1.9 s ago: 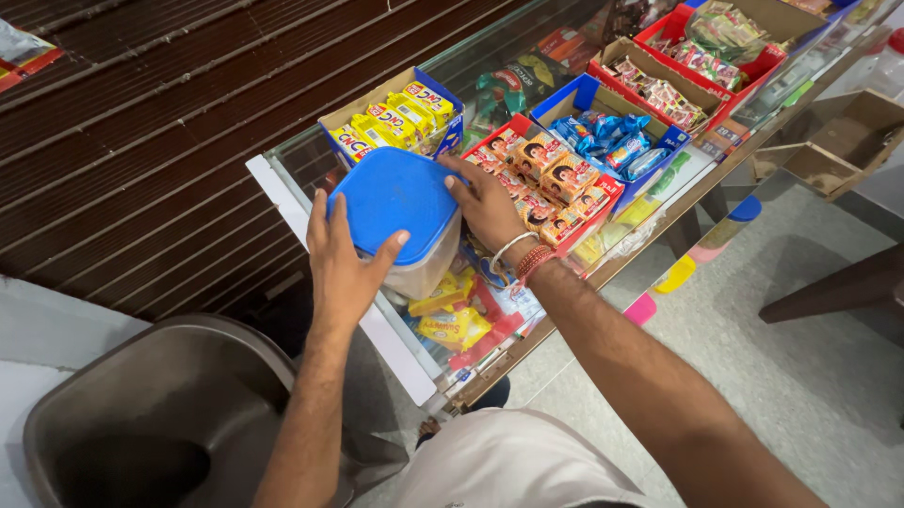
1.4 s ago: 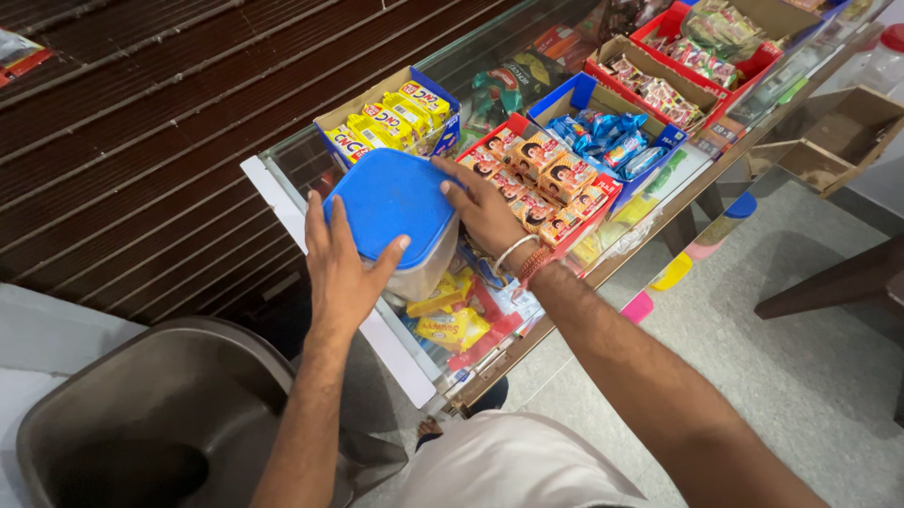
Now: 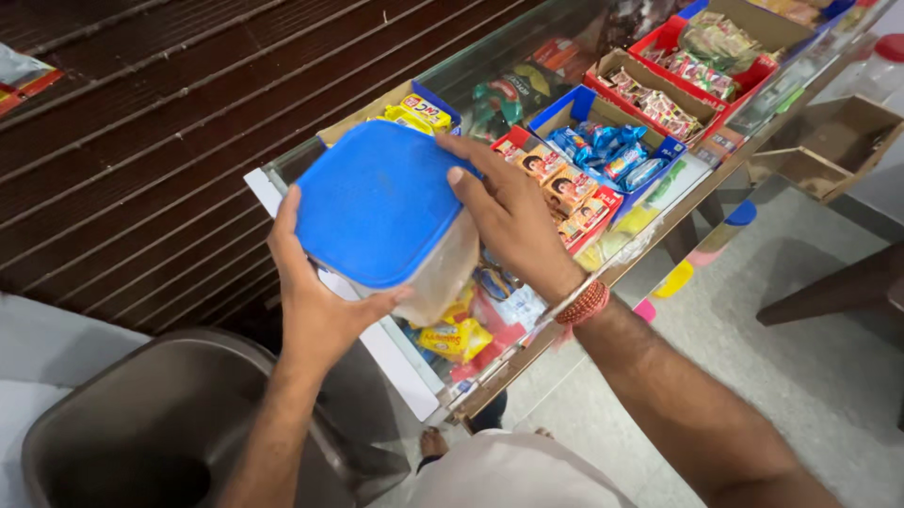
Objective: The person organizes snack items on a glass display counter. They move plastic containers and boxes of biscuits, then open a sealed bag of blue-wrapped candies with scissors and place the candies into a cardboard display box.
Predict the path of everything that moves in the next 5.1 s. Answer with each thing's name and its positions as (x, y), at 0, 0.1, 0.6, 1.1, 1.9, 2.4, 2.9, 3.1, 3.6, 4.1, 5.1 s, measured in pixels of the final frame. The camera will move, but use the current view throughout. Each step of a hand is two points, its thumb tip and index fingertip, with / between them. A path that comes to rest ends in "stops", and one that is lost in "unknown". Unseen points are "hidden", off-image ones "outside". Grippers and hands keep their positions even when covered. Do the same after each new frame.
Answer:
square plastic container with blue lid: (388, 220) (383, 196) (375, 197) (434, 177) outside outside outside outside outside outside outside
left hand: (406, 275)/(284, 166) (396, 247)/(286, 159) (396, 233)/(267, 102) (473, 222)/(395, 105) outside outside outside outside outside outside outside
right hand: (450, 169)/(438, 130) (447, 150)/(434, 126) (482, 124)/(454, 115) (581, 160)/(549, 134) outside outside outside outside outside outside outside

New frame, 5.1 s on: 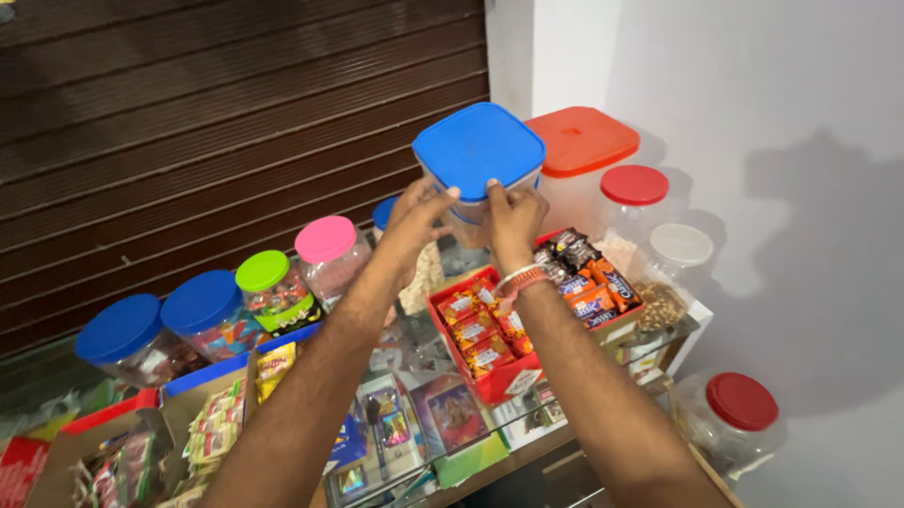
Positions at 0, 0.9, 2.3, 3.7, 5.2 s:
square plastic container with blue lid: (482, 169) (475, 214) stops
blue-lidded jar of white sweets: (410, 261) (410, 261) (410, 261) (407, 254) (425, 247)
pink-lidded candy jar: (336, 262) (336, 262) (336, 262) (343, 273) (356, 263)
left hand: (452, 190)/(447, 172) (456, 241)/(451, 236) (465, 263)/(459, 239) (335, 254)/(313, 226) (353, 246)/(334, 218)
right hand: (490, 183)/(489, 205) (465, 231)/(482, 241) (521, 219)/(511, 207) (383, 241)/(372, 196) (405, 236)/(393, 194)

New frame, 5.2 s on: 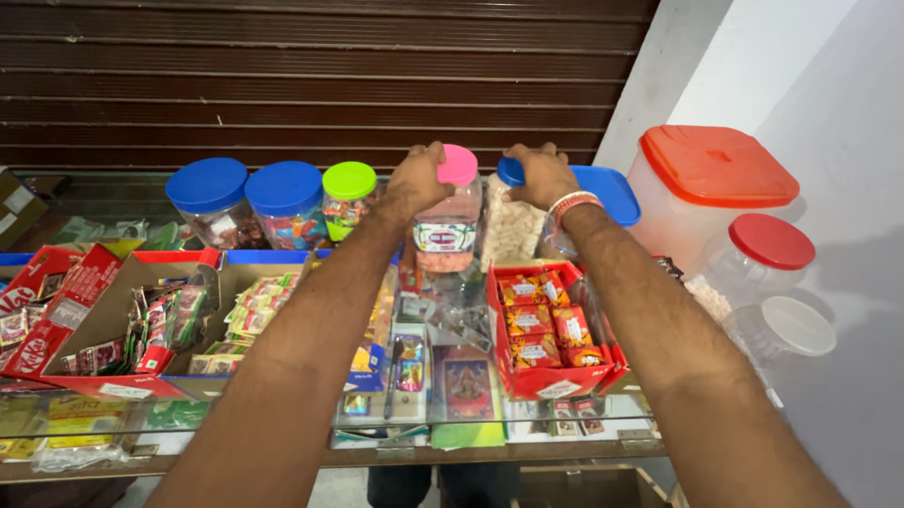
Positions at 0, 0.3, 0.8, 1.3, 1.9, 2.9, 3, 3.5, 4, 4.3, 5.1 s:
green-lidded candy jar: (352, 202) (352, 202) (353, 205) (380, 202) (388, 205) stops
blue-lidded jar of colourful candies: (290, 206) (290, 206) (290, 206) (290, 206) (290, 206) (329, 204) stops
blue-lidded jar of brown and pink candies: (218, 205) (218, 205) (218, 205) (218, 205) (218, 205) (218, 205) (218, 205) (233, 209) (240, 181) (200, 131) (240, 187)
left hand: (451, 192)/(441, 157) (450, 194)/(440, 152) (357, 206)/(340, 163) (398, 190)/(375, 146) (346, 189)/(326, 147) (351, 178)/(311, 152) (341, 170)/(311, 164) (254, 197)/(201, 169) (266, 172)/(210, 104) (223, 133)/(147, 62) (257, 154)/(189, 116)

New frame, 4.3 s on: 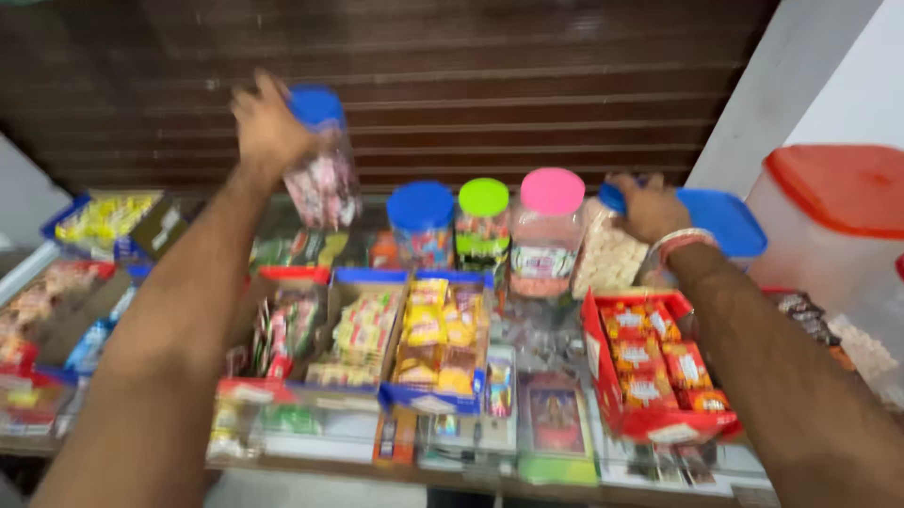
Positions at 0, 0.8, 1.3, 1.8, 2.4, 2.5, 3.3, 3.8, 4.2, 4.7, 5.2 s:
blue-lidded jar of brown and pink candies: (319, 158) (345, 208) (360, 224) stops
left hand: (340, 160)/(285, 100) (363, 178)/(310, 145) (379, 217)/(334, 191) (382, 252)/(351, 217) (404, 365)/(390, 340) (397, 364)/(389, 341) (399, 362)/(391, 342) (377, 379)/(368, 356) (315, 462)/(302, 441) outside/(183, 497) (23, 456)/(21, 446)
right hand: (609, 225)/(610, 176) (603, 228)/(607, 176) (608, 225)/(611, 174) (564, 238)/(588, 189) (450, 398)/(458, 349) (470, 397)/(481, 352) (459, 403)/(486, 352) (459, 408)/(494, 366) (392, 472)/(418, 427) outside outside/(105, 493)

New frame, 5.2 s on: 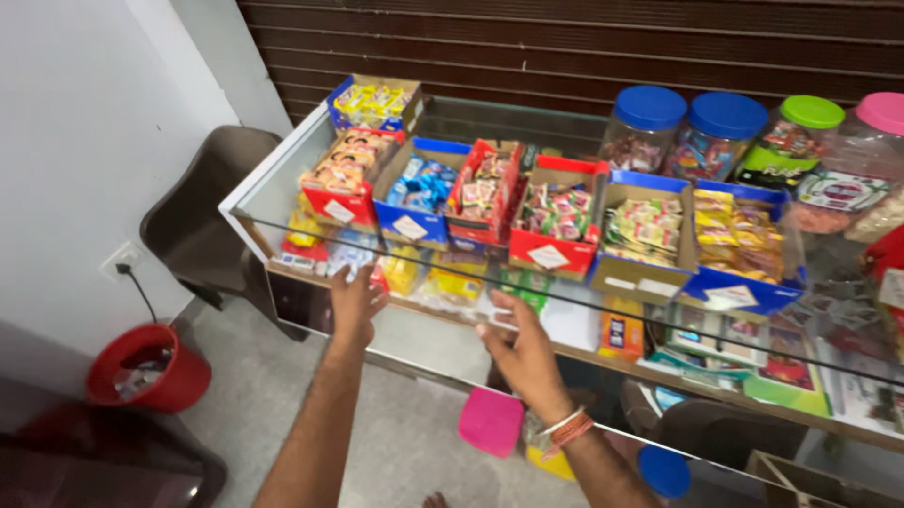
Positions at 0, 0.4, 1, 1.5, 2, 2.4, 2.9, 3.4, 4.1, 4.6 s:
blue cardboard box of blue packets: (422, 192) (422, 192) (422, 192) (422, 192) (415, 180) (412, 148) (390, 163) (291, 148) (217, 162) (243, 164)
left hand: (370, 269)/(351, 266) (373, 233)/(359, 236) (392, 219)/(396, 224) (394, 203)/(395, 219) (397, 205)/(403, 206) (391, 188)/(395, 190) (363, 209)/(368, 207) (272, 207)/(277, 203) (203, 208)/(212, 205) (226, 203)/(235, 202)
right hand: (481, 330)/(496, 295) (456, 303)/(474, 273) (487, 280)/(502, 257) (462, 235)/(472, 205) (453, 232)/(466, 206) (441, 220)/(463, 196) (421, 228)/(442, 207) (395, 237)/(405, 221) (338, 212)/(337, 188) (344, 196)/(361, 186)

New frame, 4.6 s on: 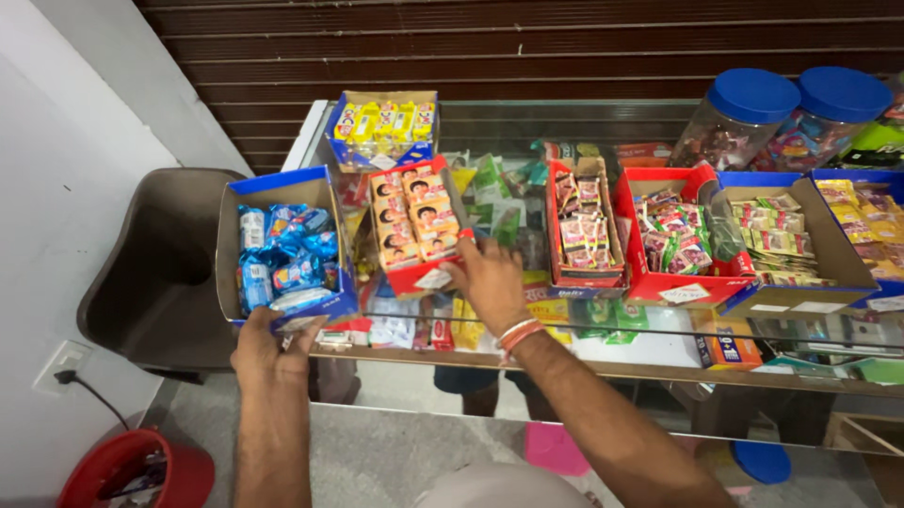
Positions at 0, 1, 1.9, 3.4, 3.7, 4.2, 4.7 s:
blue cardboard box of blue packets: (285, 251) (305, 231) (316, 240) (316, 240) hidden hidden hidden
red cardboard box of Parle-G biscuits: (417, 226) (464, 238) (477, 239) (746, 294) outside outside outside
left hand: (275, 310)/(277, 301) (294, 265)/(299, 250) (423, 196)/(421, 188) (587, 321)/(579, 285) (898, 361)/(806, 295) outside outside
right hand: (444, 268)/(462, 250) (494, 289)/(516, 271) (482, 310)/(517, 301) outside/(816, 311) outside outside outside

